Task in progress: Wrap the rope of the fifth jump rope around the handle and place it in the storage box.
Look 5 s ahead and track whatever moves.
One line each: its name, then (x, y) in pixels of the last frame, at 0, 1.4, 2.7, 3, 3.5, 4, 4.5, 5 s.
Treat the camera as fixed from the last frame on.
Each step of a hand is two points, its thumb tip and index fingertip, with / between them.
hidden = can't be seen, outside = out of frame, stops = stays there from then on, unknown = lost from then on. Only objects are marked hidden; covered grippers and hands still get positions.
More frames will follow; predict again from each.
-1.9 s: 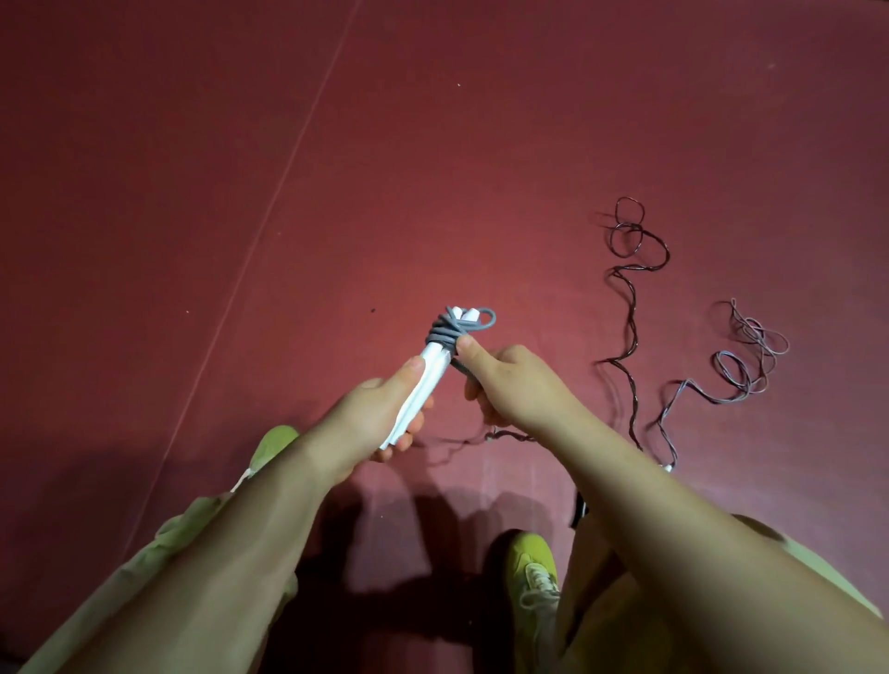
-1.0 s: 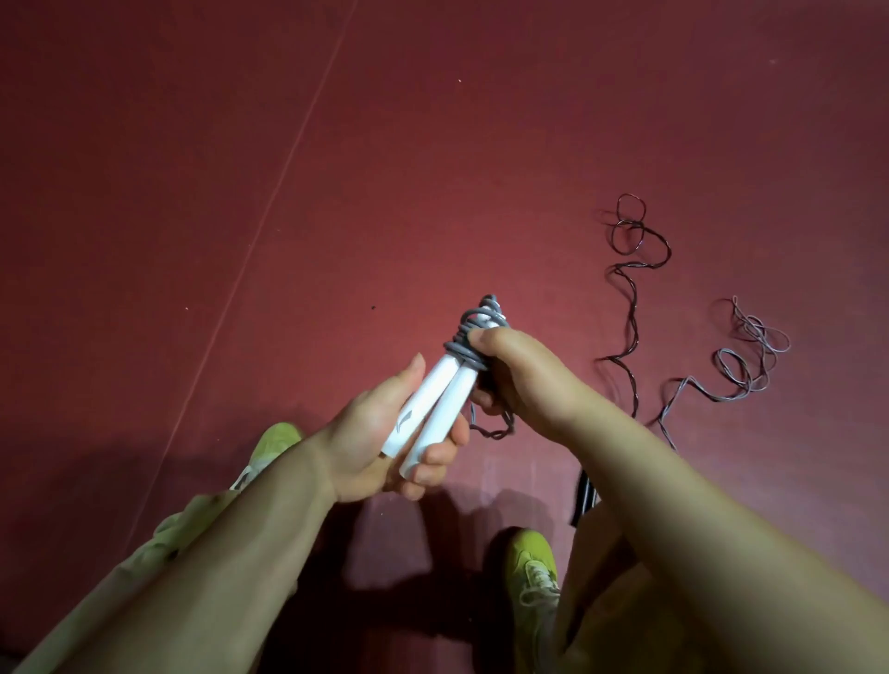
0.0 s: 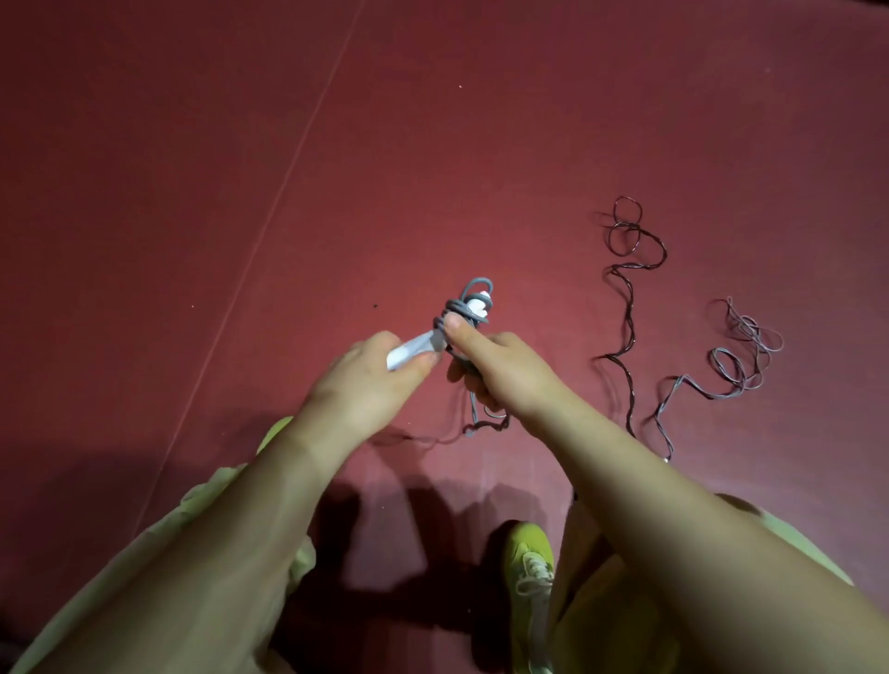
gray jump rope with white handles: (442, 335) (445, 307) (425, 317) (442, 310) (423, 316) (415, 326) (425, 315) (416, 321)
left hand: (431, 346)/(398, 369) (452, 330)/(428, 346) (426, 367)/(395, 360) (393, 305)/(477, 395) (402, 319)/(430, 379) (421, 345)/(392, 362) (382, 308)/(448, 386) (396, 320)/(414, 376)
right hand: (441, 313)/(450, 379) (441, 286)/(460, 320) (417, 302)/(435, 328) (440, 306)/(406, 336) (429, 302)/(451, 357) (417, 307)/(427, 356) (427, 303)/(417, 341) (432, 306)/(437, 364)

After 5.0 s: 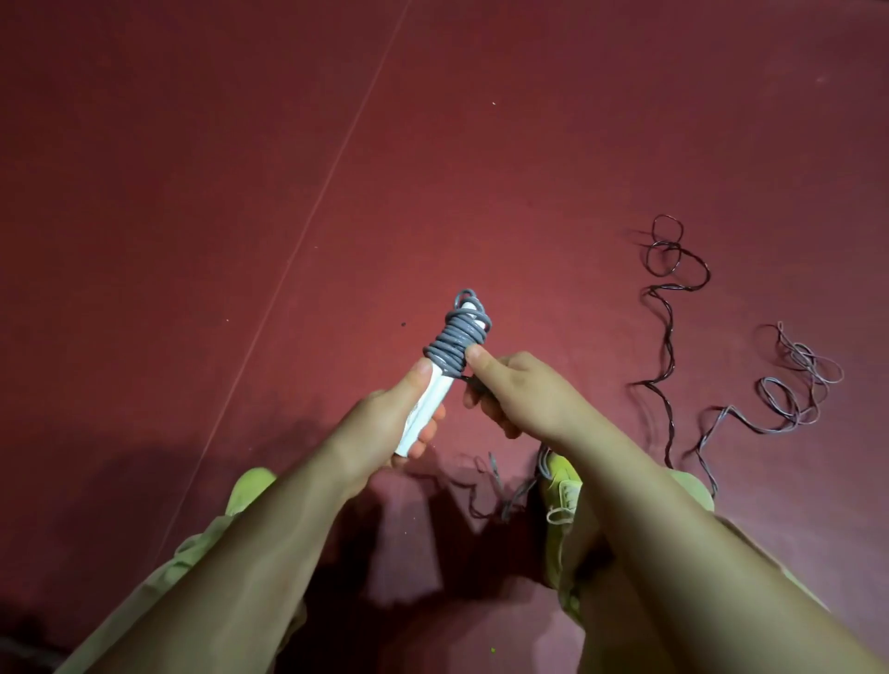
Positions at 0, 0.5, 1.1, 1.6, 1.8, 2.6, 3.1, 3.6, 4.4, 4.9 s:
gray jump rope with white handles: (447, 357) (455, 383) (464, 381) (446, 367) (451, 368) (451, 366) (445, 355) (457, 374) (461, 391) (445, 378)
left hand: (427, 357)/(444, 415) (464, 419)/(428, 418) (441, 364)/(486, 439) (432, 357)/(452, 416) (455, 381)/(433, 414) (413, 347)/(474, 434) (429, 351)/(462, 421) (454, 396)/(427, 413) (435, 364)/(481, 444) (430, 365)/(448, 420)
right hand: (465, 342)/(468, 403) (446, 354)/(457, 389) (456, 352)/(468, 407) (455, 346)/(487, 406) (447, 355)/(456, 401) (458, 360)/(475, 404) (463, 345)/(498, 399) (453, 347)/(471, 401) (455, 360)/(469, 404) (456, 354)/(479, 418)

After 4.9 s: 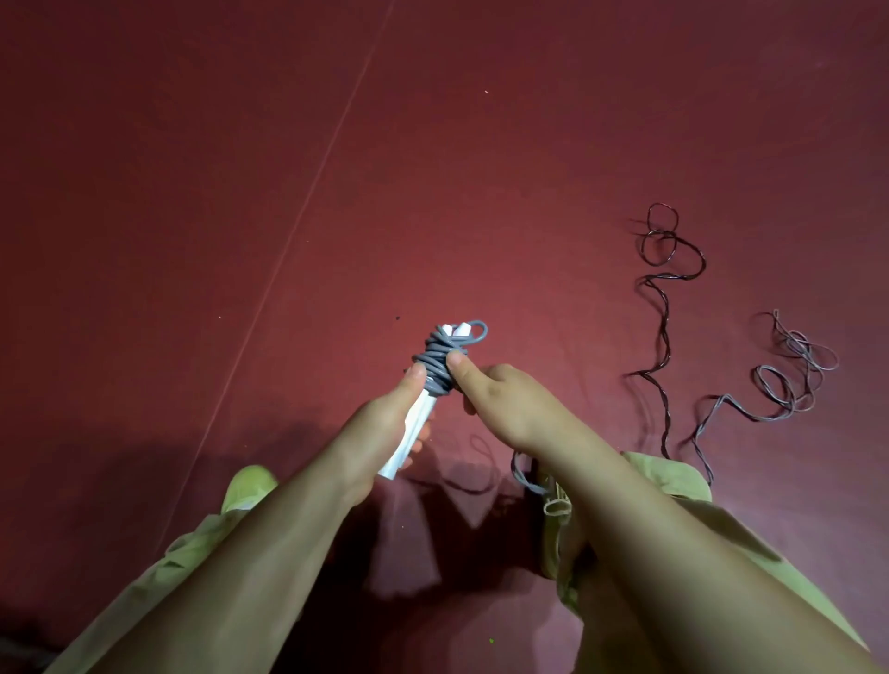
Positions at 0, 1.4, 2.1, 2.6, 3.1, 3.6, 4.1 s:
gray jump rope with white handles: (436, 372) (437, 371) (440, 377) (469, 384) (439, 368) (438, 373) (445, 368)
left hand: (420, 359)/(439, 414) (418, 350)/(464, 428) (443, 389)/(416, 412) (443, 360)/(525, 444) (412, 345)/(450, 417) (411, 356)/(444, 409) (437, 376)/(438, 399)
right hand: (446, 348)/(471, 413) (453, 348)/(474, 389) (434, 349)/(467, 385) (461, 367)/(453, 381) (459, 336)/(468, 390) (444, 350)/(474, 398) (450, 345)/(470, 397)

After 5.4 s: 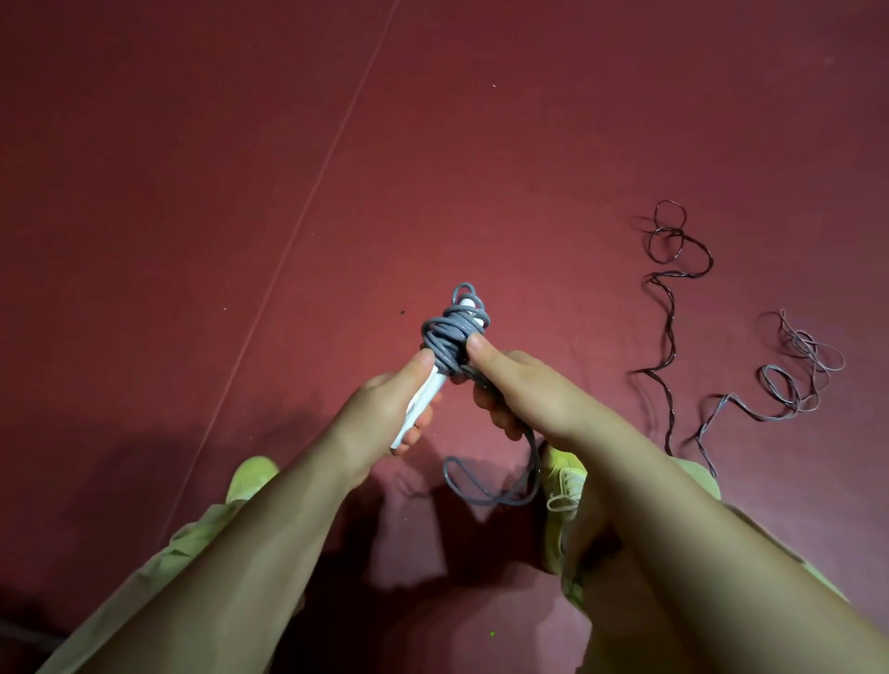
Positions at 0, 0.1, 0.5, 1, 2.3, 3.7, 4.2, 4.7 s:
gray jump rope with white handles: (447, 347) (450, 350) (448, 360) (460, 377) (444, 371) (443, 366) (446, 363) (423, 350)
left hand: (430, 349)/(443, 395) (433, 352)/(436, 393) (450, 388)/(411, 392) (427, 352)/(482, 430) (468, 394)/(445, 396) (457, 362)/(449, 406) (441, 370)/(445, 337) (430, 336)/(436, 329)
right hand: (461, 333)/(466, 390) (464, 334)/(475, 391) (458, 342)/(466, 388) (474, 351)/(488, 371) (449, 348)/(475, 387) (458, 337)/(462, 399) (487, 337)/(451, 392) (479, 355)/(476, 387)

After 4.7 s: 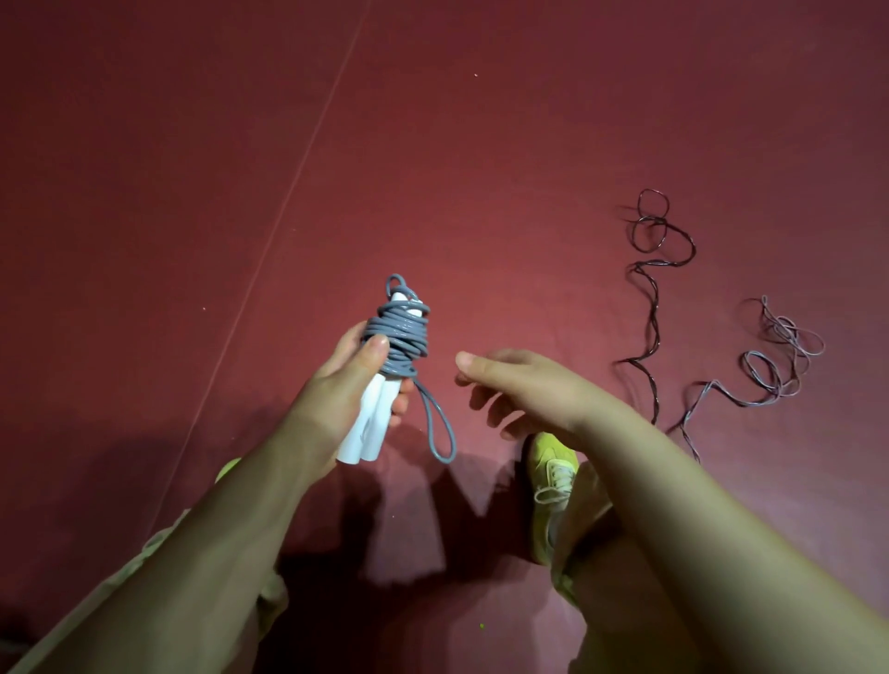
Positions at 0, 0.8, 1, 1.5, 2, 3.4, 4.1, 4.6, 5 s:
gray jump rope with white handles: (394, 347) (390, 345) (412, 358) (412, 372) (405, 365) (411, 430) (414, 433) (431, 433) (455, 410)
left hand: (401, 333)/(408, 326) (379, 329)/(407, 341) (405, 346)/(418, 336) (422, 369)/(420, 373) (403, 350)/(419, 378) (388, 414)/(445, 447) (404, 401)/(453, 457) (433, 421)/(428, 449) (449, 392)/(453, 426)
right hand: (453, 351)/(453, 383) (483, 315)/(474, 311) (478, 320)/(468, 318) (444, 346)/(445, 330) (472, 330)/(452, 332) (474, 373)/(435, 371) (465, 369)/(458, 385) (443, 370)/(459, 383) (463, 329)/(470, 345)

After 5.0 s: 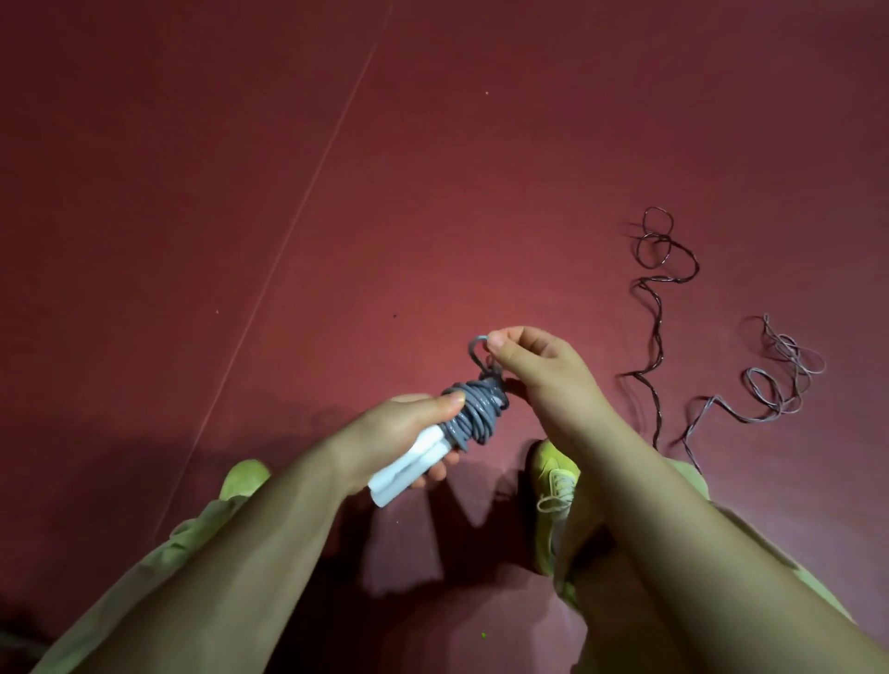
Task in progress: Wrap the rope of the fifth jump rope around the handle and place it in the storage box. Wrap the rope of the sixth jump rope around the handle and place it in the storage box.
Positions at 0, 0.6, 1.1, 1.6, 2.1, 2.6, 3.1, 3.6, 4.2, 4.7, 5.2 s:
gray jump rope with white handles: (468, 414) outside outside outside outside outside hidden hidden hidden hidden hidden
black jump rope: (657, 361) (657, 361) (657, 361) (657, 361) (657, 361) (599, 489) (608, 459) (576, 374) (390, 444) (345, 388) (429, 478)
left hand: (463, 396)/(466, 429) outside outside outside (744, 538)/(701, 500) (629, 449)/(605, 447) (654, 446)/(622, 466) (645, 402)/(639, 414) (428, 460)/(429, 474) (357, 387)/(394, 335) (441, 532)/(475, 490)
right hand: (478, 337)/(484, 352) outside outside outside (733, 574)/(724, 583) (597, 482)/(604, 506) (634, 436)/(633, 452) (716, 338)/(674, 354) (440, 332)/(454, 431) (420, 378)/(395, 440) (409, 425)/(425, 419)

